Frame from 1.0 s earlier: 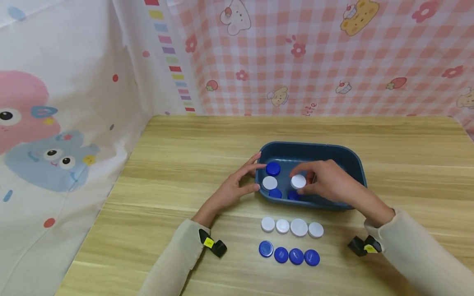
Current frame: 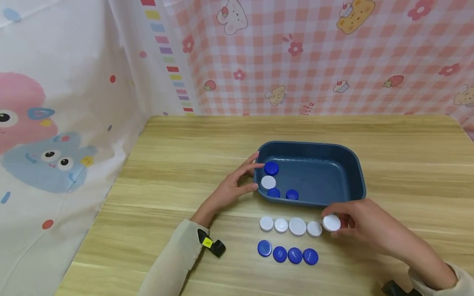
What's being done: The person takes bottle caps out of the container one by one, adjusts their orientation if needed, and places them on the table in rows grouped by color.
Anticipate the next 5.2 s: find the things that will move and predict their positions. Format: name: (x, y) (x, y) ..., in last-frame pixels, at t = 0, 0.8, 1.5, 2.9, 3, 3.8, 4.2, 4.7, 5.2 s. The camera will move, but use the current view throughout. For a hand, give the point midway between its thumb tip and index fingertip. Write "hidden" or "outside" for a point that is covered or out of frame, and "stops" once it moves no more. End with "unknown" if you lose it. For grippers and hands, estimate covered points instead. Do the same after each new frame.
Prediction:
small blue bottle cap: (293, 195) (293, 195) (293, 195) (293, 195) (293, 195) (293, 195) (292, 195) (292, 186) (291, 184)
right hand: (321, 223) (321, 228) (319, 228) (319, 198) (315, 192) (290, 190) (285, 190) (284, 186) (283, 184)

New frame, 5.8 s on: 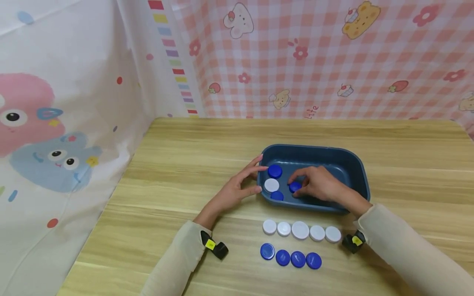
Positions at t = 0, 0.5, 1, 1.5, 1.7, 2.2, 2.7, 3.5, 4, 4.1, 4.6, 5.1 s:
small blue bottle cap: (295, 187) (308, 182) (328, 204) (332, 239) (330, 251) (331, 259) stops
right hand: (287, 187) (299, 183) (318, 204) (321, 238) (318, 249) (317, 257) (317, 258) (318, 254) (322, 218) (321, 211) (300, 191) (283, 183)

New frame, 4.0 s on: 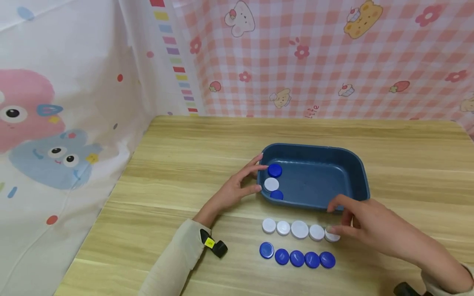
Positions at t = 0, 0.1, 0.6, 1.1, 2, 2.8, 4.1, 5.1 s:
large blue bottle cap: (277, 195) (277, 195) (277, 195) (277, 195) (277, 195) (276, 193) (328, 204) (347, 255)
right hand: (322, 218) (320, 211) (300, 190) (283, 182) (274, 192) (272, 192) (319, 205) (334, 251)

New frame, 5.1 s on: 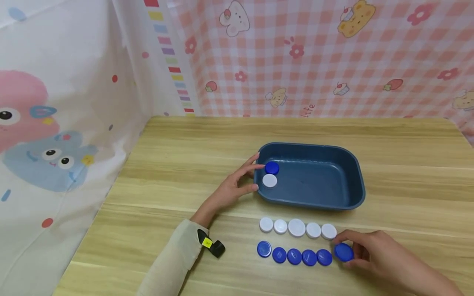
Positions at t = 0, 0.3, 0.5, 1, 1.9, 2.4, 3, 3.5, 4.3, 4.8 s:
right hand: (331, 248) (330, 252) (329, 253) (328, 255) (332, 255) (342, 246) (318, 204) (279, 179) (264, 182) (264, 184)

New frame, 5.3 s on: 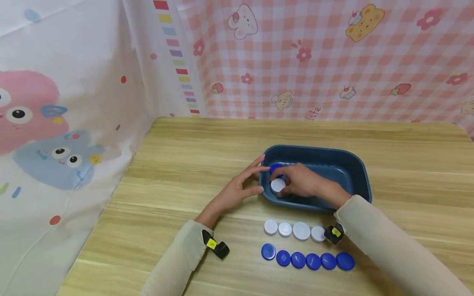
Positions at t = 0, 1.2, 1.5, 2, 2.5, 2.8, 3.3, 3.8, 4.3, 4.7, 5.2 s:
large white bottle cap: (278, 185) (332, 199) (345, 208) (360, 226) (359, 235) (355, 235) stops
right hand: (271, 186) (321, 200) (333, 209) (348, 225) (346, 233) (343, 233) (340, 234) (340, 233) (341, 233) (343, 233) (351, 221)

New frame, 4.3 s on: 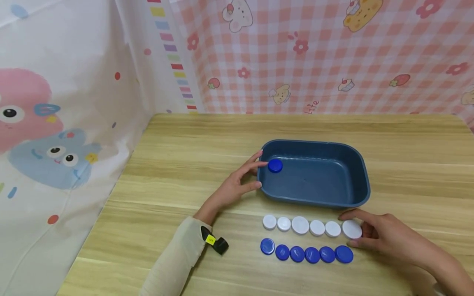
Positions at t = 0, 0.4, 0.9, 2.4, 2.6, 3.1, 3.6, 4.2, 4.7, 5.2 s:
right hand: (339, 227) (341, 227) (349, 215) (273, 166) (271, 166) (266, 166) (268, 166) stops

